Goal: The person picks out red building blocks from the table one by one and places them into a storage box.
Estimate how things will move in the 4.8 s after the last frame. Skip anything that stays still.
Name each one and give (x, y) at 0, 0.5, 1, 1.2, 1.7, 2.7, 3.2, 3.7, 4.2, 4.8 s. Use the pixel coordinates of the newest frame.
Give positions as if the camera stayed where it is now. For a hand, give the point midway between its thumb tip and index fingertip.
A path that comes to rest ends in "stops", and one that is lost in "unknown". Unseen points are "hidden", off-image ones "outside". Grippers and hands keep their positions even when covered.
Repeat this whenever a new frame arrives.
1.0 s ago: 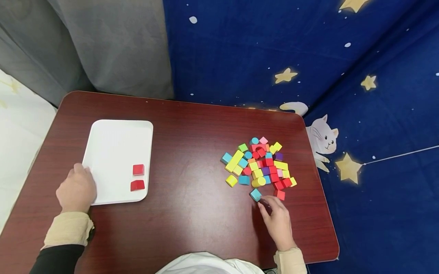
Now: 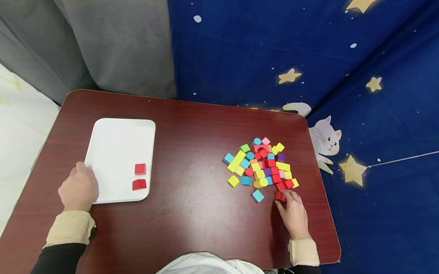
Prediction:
red cube block: (280, 196) (279, 197) (277, 199) (275, 201) (259, 204) (216, 197) (200, 195) (179, 193) (155, 193) (138, 194)
right hand: (275, 197) (275, 196) (271, 198) (270, 200) (253, 204) (209, 198) (192, 196) (171, 195) (148, 194) (131, 196)

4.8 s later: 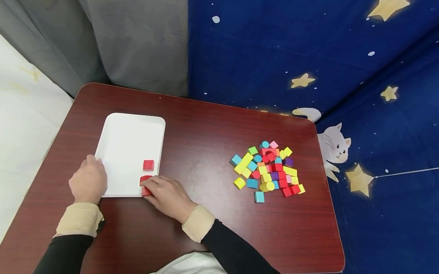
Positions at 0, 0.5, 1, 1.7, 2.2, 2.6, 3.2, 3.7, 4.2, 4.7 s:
red cube block: (146, 191) (142, 192) (141, 191) (141, 192) (141, 191) (141, 190) (140, 188) (139, 184) (138, 181) (137, 178)
red cube block: (148, 165) (148, 165) (148, 165) (148, 165) (148, 165) (149, 165) (152, 163) (153, 159) stops
red half-round block: (145, 179) (145, 179) (145, 179) (145, 179) (145, 176) (144, 174) (143, 171) (145, 166) stops
right hand: (139, 192) (134, 193) (137, 194) (140, 193) (142, 192) (139, 191) (140, 189) (137, 183) (136, 180) (135, 175)

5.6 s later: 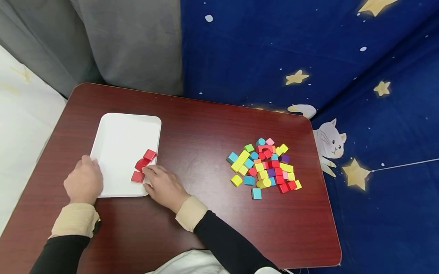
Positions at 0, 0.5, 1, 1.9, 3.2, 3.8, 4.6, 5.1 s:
right hand: (139, 176) (159, 180) (176, 180) (210, 178) (244, 169) stops

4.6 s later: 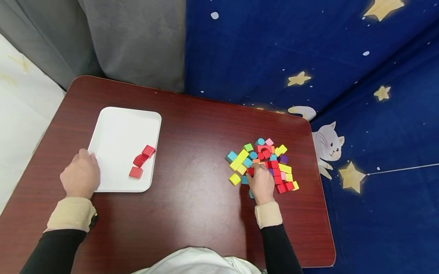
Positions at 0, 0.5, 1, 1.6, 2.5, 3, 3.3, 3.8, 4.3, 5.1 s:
red cylinder block: (251, 171) (251, 171) (247, 168) (223, 169) (178, 182) (162, 181) (152, 179) (147, 176) (143, 175) hidden
right hand: (245, 171) (245, 171) (240, 168) (218, 170) (171, 182) (154, 182) (146, 180) (140, 177) stops

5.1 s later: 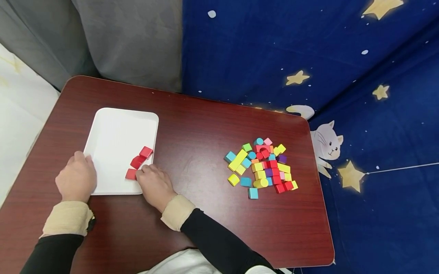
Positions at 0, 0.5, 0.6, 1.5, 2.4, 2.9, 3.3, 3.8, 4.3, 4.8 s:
right hand: (138, 179) (136, 179) (136, 179) (140, 179) (168, 194) (183, 199) (197, 197) (217, 199) (246, 194) (263, 189)

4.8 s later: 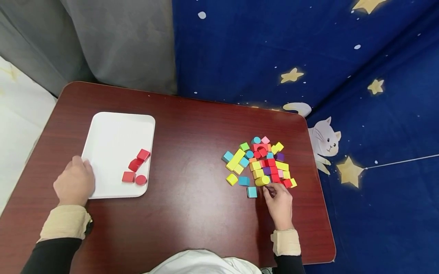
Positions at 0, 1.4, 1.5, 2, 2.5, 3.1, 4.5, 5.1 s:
red rectangular block: (275, 178) (276, 178) (276, 178) (276, 178) (276, 178) (281, 179) (249, 168) (230, 166)
right hand: (262, 188) (272, 178) (272, 178) (271, 177) (271, 177) (276, 176) (242, 169) (224, 167)

